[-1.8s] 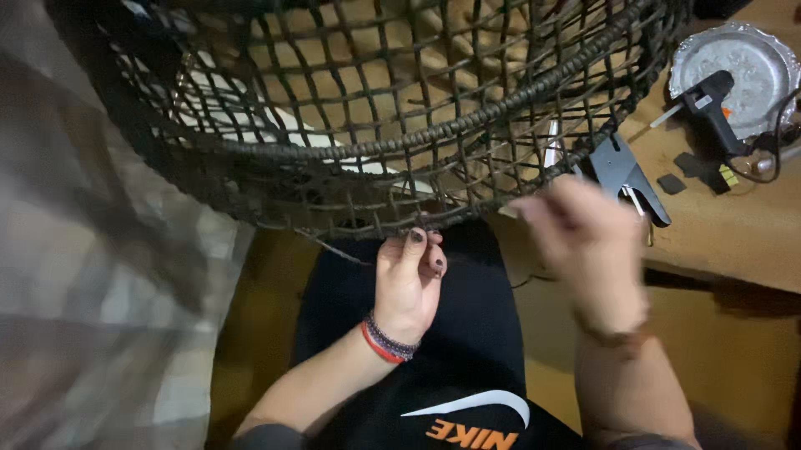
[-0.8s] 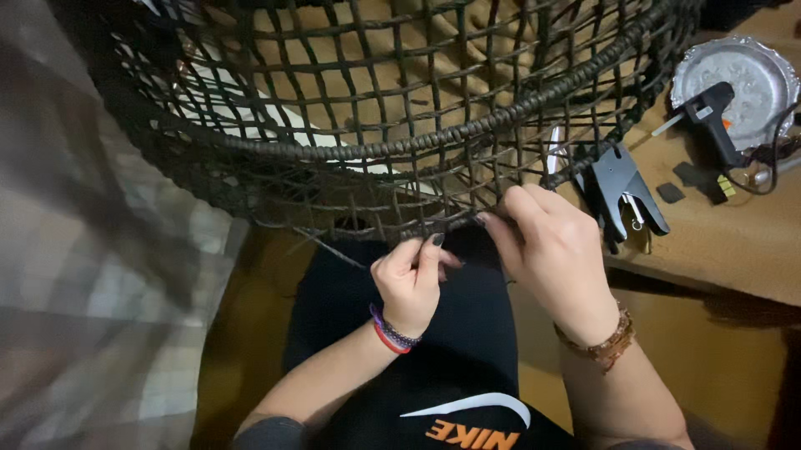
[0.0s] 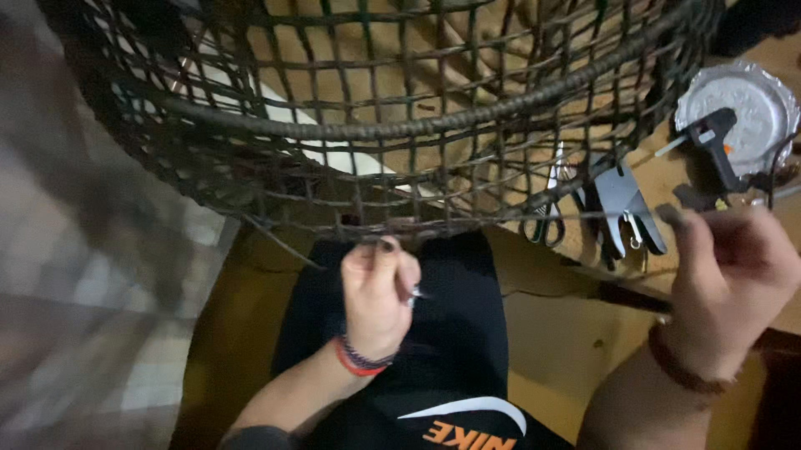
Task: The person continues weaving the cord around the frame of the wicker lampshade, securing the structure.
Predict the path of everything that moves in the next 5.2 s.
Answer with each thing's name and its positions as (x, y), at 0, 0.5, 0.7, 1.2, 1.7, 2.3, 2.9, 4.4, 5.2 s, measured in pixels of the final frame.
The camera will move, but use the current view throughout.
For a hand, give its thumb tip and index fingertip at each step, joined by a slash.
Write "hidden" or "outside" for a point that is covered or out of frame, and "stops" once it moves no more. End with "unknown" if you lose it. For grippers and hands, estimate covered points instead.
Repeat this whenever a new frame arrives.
dark wicker lampshade: (382, 100) (387, 104) (380, 100) (378, 103) (373, 110) (382, 106) (383, 112) (402, 103) (408, 105)
long dark weaving cord: (551, 217) (482, 235) (515, 240) (563, 242) (508, 231) (562, 240) (435, 250) (445, 245) (519, 242)
left hand: (391, 238)/(404, 277) (362, 247)/(371, 289) (364, 246)/(378, 295) (361, 250)/(370, 298) (361, 247)/(369, 293) (373, 244)/(374, 293) (371, 239)/(377, 291) (373, 251)/(375, 285) (370, 256)/(376, 302)
right hand: (666, 207)/(677, 233) (547, 241)/(554, 255) (601, 254)/(597, 257) (725, 265)/(697, 272) (600, 243)/(584, 250) (692, 252)/(676, 262) (445, 264)/(449, 263) (495, 253)/(499, 252) (607, 266)/(595, 264)

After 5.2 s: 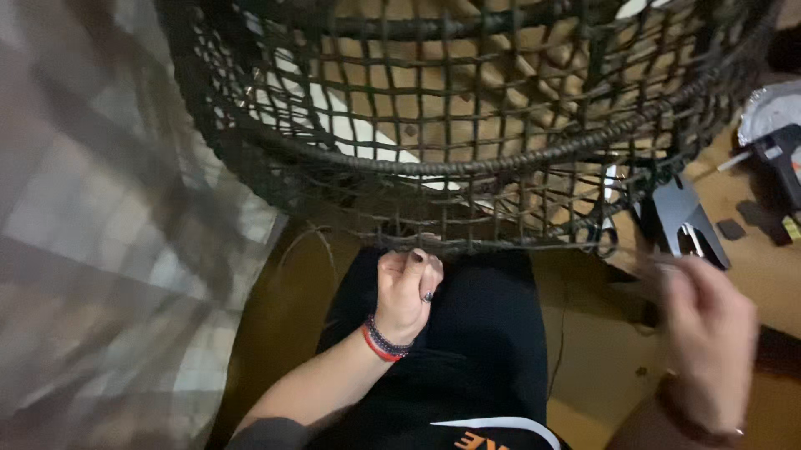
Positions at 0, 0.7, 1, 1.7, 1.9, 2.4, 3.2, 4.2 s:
dark wicker lampshade: (461, 112) (460, 115) (466, 119) (464, 122) (462, 123) (460, 127) (478, 124) (451, 154)
long dark weaving cord: (563, 247) (494, 248) (587, 252) (505, 251) (544, 246) (499, 242) (556, 230) (508, 236)
left hand: (418, 250)/(420, 295) (420, 248)/(421, 290) (422, 250)/(424, 291) (420, 251)/(434, 267) (423, 248)/(419, 289) (427, 251)/(420, 287) (364, 241)/(383, 231) (359, 222)/(368, 198)
right hand: (656, 275)/(643, 273) (509, 266)/(522, 261) (721, 273)/(714, 278) (524, 274)/(537, 265) (597, 253)/(623, 285) (545, 251)/(562, 268) (603, 225)/(624, 251) (543, 232)/(578, 259)

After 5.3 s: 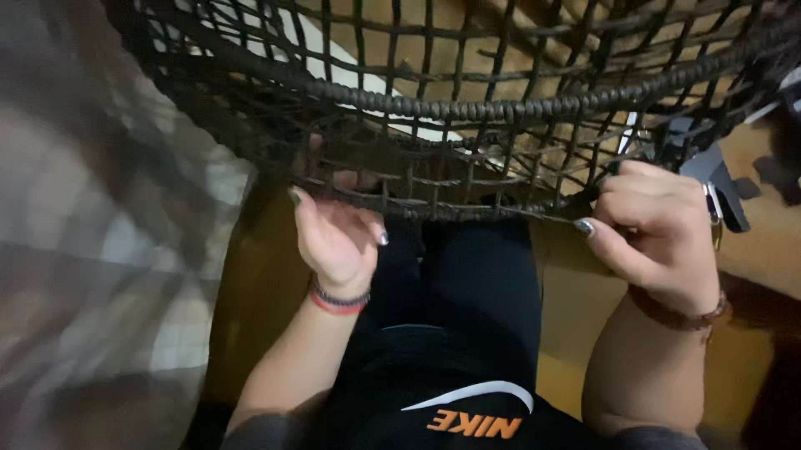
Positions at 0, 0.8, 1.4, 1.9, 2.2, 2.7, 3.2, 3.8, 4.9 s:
dark wicker lampshade: (457, 87) (462, 83) (479, 71) (456, 72) (459, 70) (454, 84) stops
long dark weaving cord: (532, 215) (545, 220) (561, 228) (516, 254) (532, 253) (464, 280) (582, 356) (440, 354) (507, 315)
left hand: (294, 203)/(346, 220) (396, 216)/(443, 220) (385, 216)/(409, 261) (320, 222)/(353, 263) (319, 217)/(353, 245) (540, 364)/(540, 319) (494, 338)/(478, 341) (572, 403)/(615, 378) (516, 284)/(513, 238)
right hand: (583, 214)/(626, 244) (588, 214)/(648, 254) (614, 219)/(634, 259) (578, 262)/(577, 272) (608, 266)/(602, 270) (549, 337)/(580, 343) (652, 394)/(678, 393) (629, 410)/(635, 403) (528, 260)/(537, 250)

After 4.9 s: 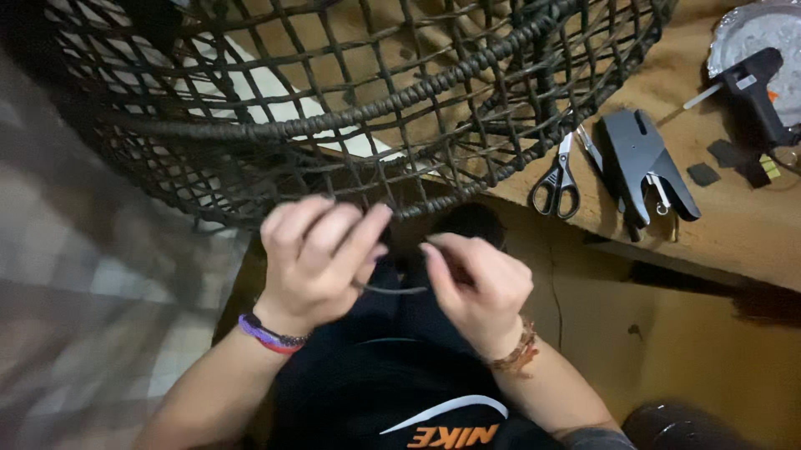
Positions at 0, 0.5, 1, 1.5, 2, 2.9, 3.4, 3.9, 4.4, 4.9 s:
long dark weaving cord: (394, 291) (381, 264) (393, 272) (474, 329) (479, 367) (434, 351) (424, 354) (426, 307) (457, 333) (415, 335)
left hand: (382, 256)/(386, 218) (386, 216)/(385, 213) (382, 243)/(396, 228) (399, 309)/(413, 293) (456, 370)/(471, 348) (360, 363)/(365, 348) (385, 351)/(377, 351) (334, 309)/(340, 300) (391, 358)/(403, 328) (375, 338)/(369, 337)
right hand: (424, 243)/(429, 232) (405, 223)/(410, 231) (424, 251)/(425, 241) (561, 351)/(586, 349) (505, 375)/(540, 371) (489, 377)/(501, 366) (450, 367)/(462, 356) (533, 351)/(549, 344) (499, 352)/(520, 344) (439, 355)/(453, 341)

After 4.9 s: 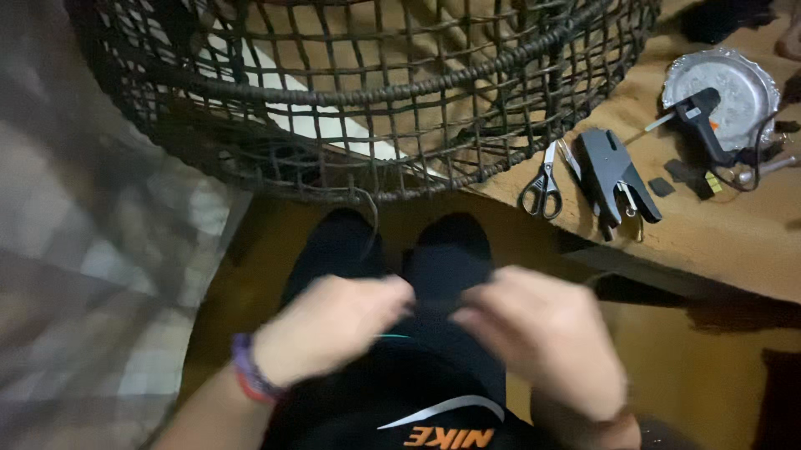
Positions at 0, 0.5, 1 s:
long dark weaving cord: (432, 305) (413, 252) (413, 294)
left hand: (390, 312)/(383, 312) (343, 290)/(338, 284) (408, 311)/(408, 293)
right hand: (458, 316)/(471, 304) (486, 277)/(497, 273) (427, 295)/(437, 288)

